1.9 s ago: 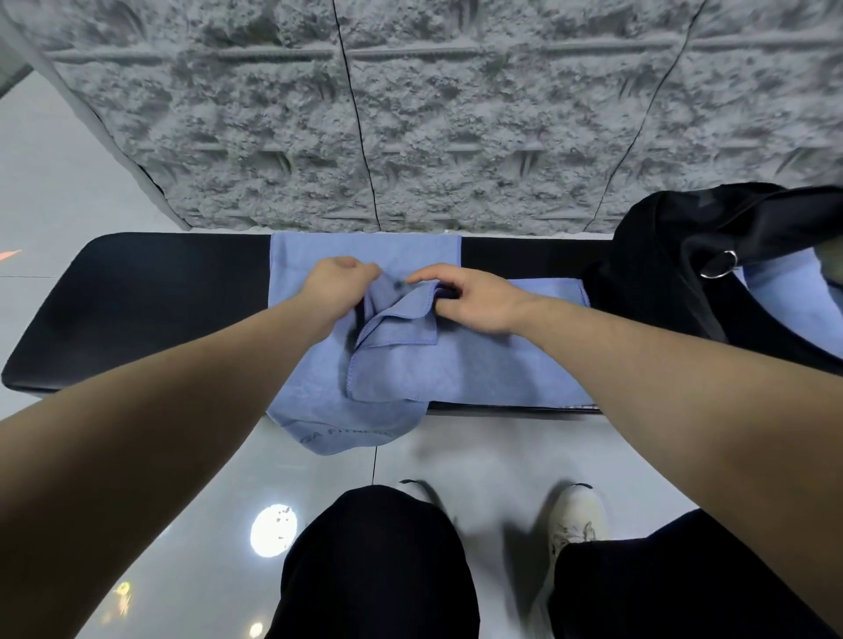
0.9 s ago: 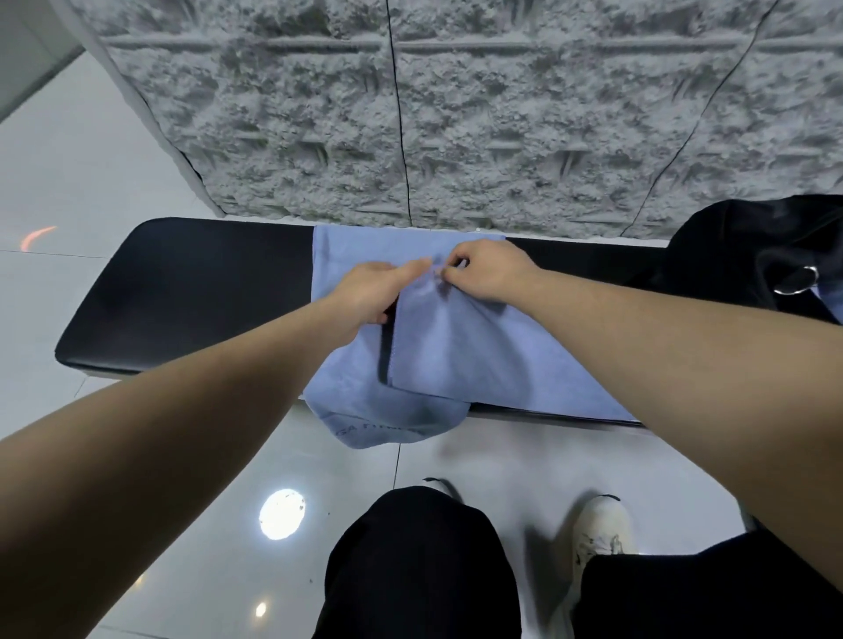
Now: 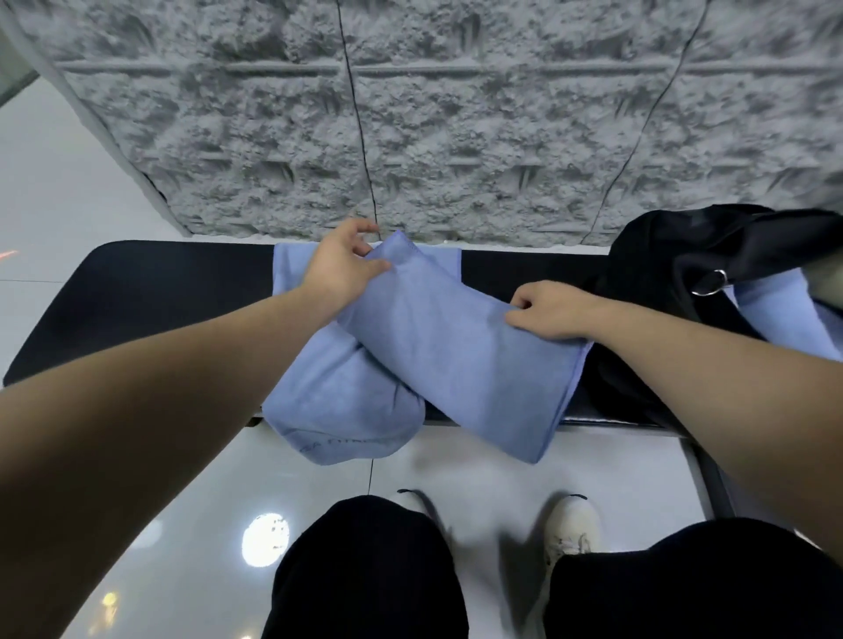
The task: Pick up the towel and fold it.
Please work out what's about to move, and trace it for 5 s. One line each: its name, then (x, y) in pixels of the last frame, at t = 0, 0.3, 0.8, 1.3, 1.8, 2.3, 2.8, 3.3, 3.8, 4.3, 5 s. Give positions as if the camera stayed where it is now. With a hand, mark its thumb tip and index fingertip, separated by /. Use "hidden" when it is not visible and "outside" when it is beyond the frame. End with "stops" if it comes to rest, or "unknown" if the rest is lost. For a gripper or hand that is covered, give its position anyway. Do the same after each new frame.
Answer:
light blue towel: (454, 345) (478, 338) (499, 332) (498, 317) (506, 324) (516, 324) (522, 329) (521, 331) (518, 328) (518, 327) (531, 338)
left hand: (388, 259)/(377, 229) (446, 235)/(447, 207) (455, 220)/(447, 208) (453, 232)/(453, 221) (470, 272)/(478, 260) (496, 438)/(506, 389) (486, 414)/(503, 407) (468, 393)/(496, 390) (466, 394)/(490, 393) (486, 408)/(493, 381) (482, 410)/(491, 398)
right hand: (507, 317)/(516, 323) (536, 325)/(549, 336) (542, 338)/(566, 336) (550, 355)/(560, 361) (554, 375)/(577, 348) (542, 433)/(538, 387) (571, 422)/(561, 418) (578, 406)/(569, 408) (584, 402)/(547, 383) (579, 405)/(554, 386) (584, 415)/(559, 409)

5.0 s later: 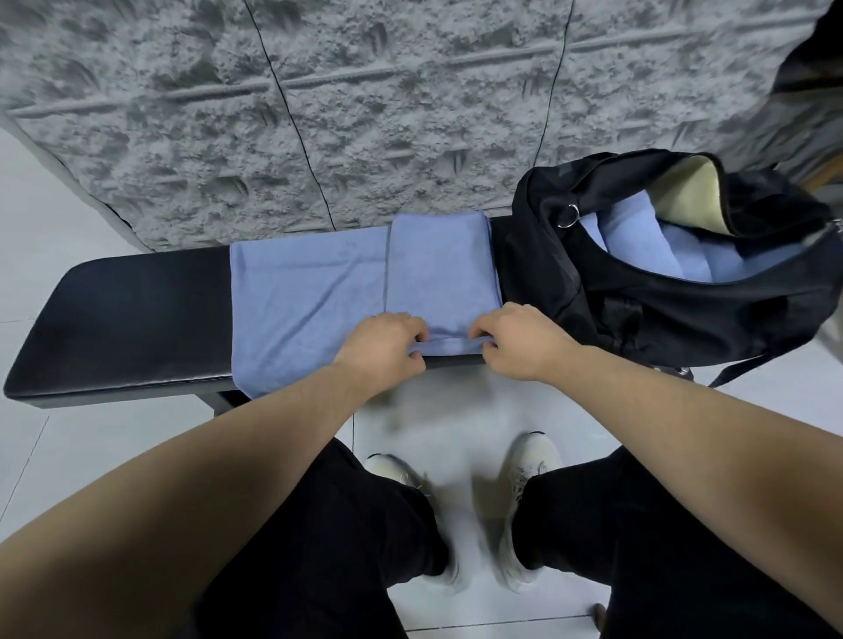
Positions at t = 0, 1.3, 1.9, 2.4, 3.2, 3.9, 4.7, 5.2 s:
left hand: (411, 349)/(420, 340) (409, 351)/(418, 336) (420, 348)/(422, 352) (417, 343)/(433, 334) (418, 364)/(425, 342) (429, 340)/(438, 325) (425, 321)/(431, 320) (422, 346)/(427, 324)
right hand: (492, 339)/(474, 340) (503, 359)/(482, 346) (489, 344)/(478, 342) (490, 334)/(475, 331) (497, 360)/(484, 341) (483, 336)/(477, 324) (498, 347)/(480, 335) (492, 335)/(476, 318)

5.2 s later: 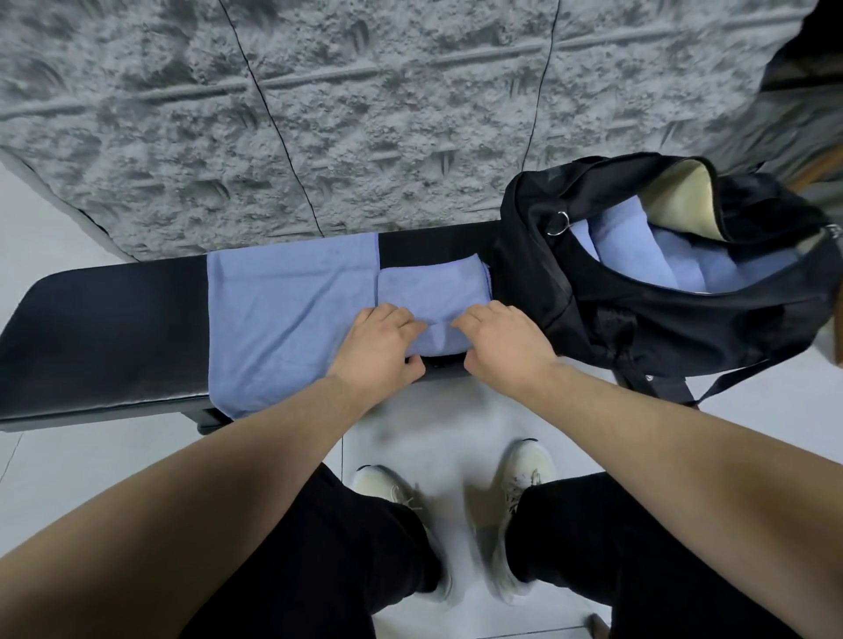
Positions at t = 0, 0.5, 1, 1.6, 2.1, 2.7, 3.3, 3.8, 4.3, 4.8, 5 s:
light blue towel: (436, 308) (439, 318) (439, 317) (439, 318) (445, 338) (442, 334) (444, 348) (442, 344) (439, 337) (432, 343) (449, 322)
left hand: (409, 360)/(415, 336) (422, 356)/(426, 335) (414, 338)/(423, 329) (424, 353)/(417, 335) (421, 371)/(420, 348) (424, 345)/(426, 324) (416, 367)/(421, 344) (418, 346)/(429, 324) (412, 353)/(430, 316) (412, 362)/(423, 321) (422, 334)/(429, 295)
right hand: (482, 347)/(465, 328) (472, 348)/(462, 334) (468, 336)/(469, 332) (468, 345)/(450, 326) (468, 360)/(448, 345) (464, 365)/(458, 324) (460, 363)/(465, 362) (459, 379)/(450, 330) (446, 345)/(446, 327) (462, 359)/(457, 328) (471, 350)/(480, 320)

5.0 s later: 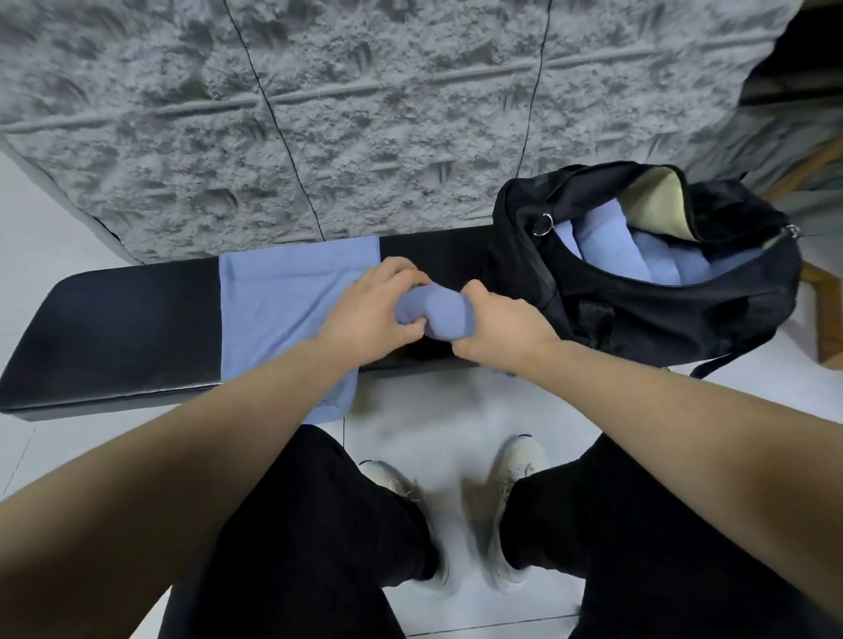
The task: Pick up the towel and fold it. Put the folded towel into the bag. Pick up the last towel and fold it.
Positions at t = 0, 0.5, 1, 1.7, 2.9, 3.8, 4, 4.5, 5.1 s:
light blue towel: (445, 314) (517, 297) (663, 248) (711, 239) (662, 256) (647, 231) stops
left hand: (420, 325)/(427, 290) (509, 247)/(478, 218) (636, 190)/(608, 161) (635, 249)/(627, 262) (639, 213)/(654, 178) (624, 217)/(614, 227) (627, 222)/(609, 231) (602, 231)/(585, 248) (378, 309)/(389, 303)
right hand: (465, 339)/(473, 313) (483, 327)/(515, 266) (641, 243)/(635, 187) (702, 229)/(719, 224) (651, 232)/(660, 180) (632, 246)/(636, 201) (631, 245)/(638, 203) (617, 230)/(609, 237) (417, 308)/(411, 305)

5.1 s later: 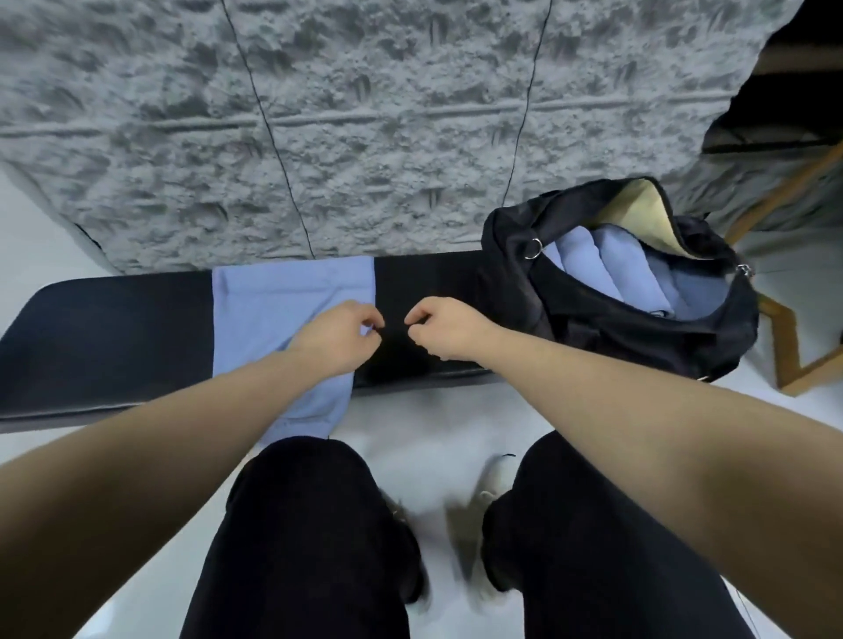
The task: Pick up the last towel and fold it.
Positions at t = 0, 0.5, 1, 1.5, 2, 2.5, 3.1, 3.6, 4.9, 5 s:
light blue Yoga Fitness towel: (287, 329) (287, 336) (321, 335) (358, 330) (365, 331) (375, 332) (402, 344) (403, 340) (406, 353) (404, 359)
left hand: (372, 329)/(383, 324) (255, 335)/(215, 321) (270, 295)/(263, 301) (287, 316)/(268, 301) (318, 365)/(329, 352) (284, 347)/(288, 331) (325, 359)/(325, 336) (310, 405)/(325, 355) (276, 352)/(251, 387) (284, 353)/(259, 388)
right hand: (410, 329)/(405, 326) (347, 345)/(369, 345) (397, 283)/(394, 293) (431, 320)/(442, 305) (439, 343)/(428, 336) (459, 335)/(472, 341) (500, 337)/(501, 317) (532, 380)/(499, 332) (548, 337)/(531, 336) (534, 343)/(515, 351)

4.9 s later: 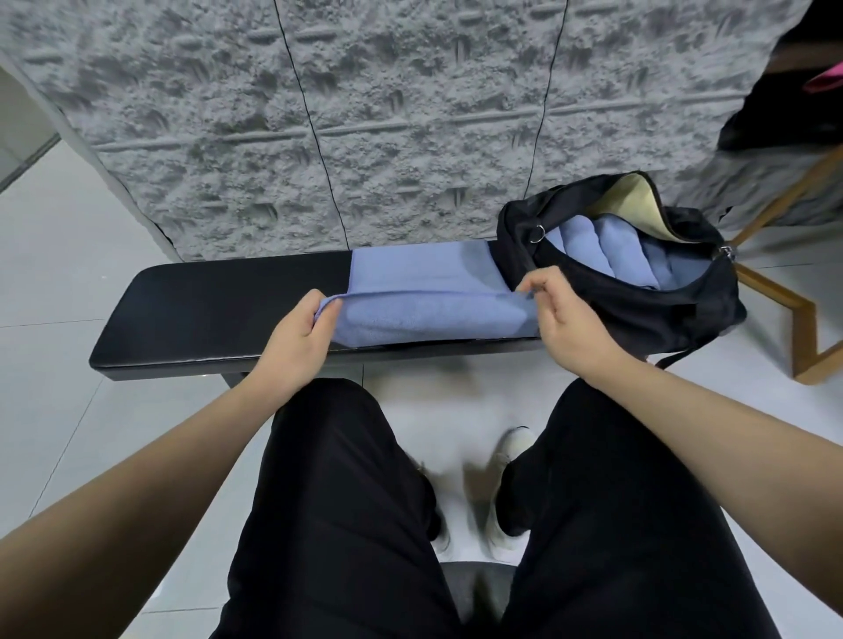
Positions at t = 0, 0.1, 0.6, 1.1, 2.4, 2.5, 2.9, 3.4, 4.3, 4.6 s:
light blue Yoga Fitness towel: (428, 294) (427, 297) (423, 319) (429, 330) (418, 289) (419, 288) (424, 307) (421, 308) (416, 306) (414, 299)
left hand: (334, 302)/(318, 325) (340, 302)/(324, 325) (346, 304)/(326, 331) (361, 323)/(344, 347) (347, 223)/(346, 232) (352, 222)/(348, 230) (363, 232)/(357, 242) (359, 241)/(359, 244) (348, 258)/(339, 256) (356, 305)/(342, 315)
right hand: (540, 295)/(525, 292) (528, 299)/(513, 305) (493, 354)/(534, 357) (497, 358)/(525, 363) (492, 211)/(488, 212) (490, 210)/(486, 210) (476, 226)/(474, 228) (469, 236)/(463, 237) (471, 252)/(472, 250) (477, 281)/(481, 276)

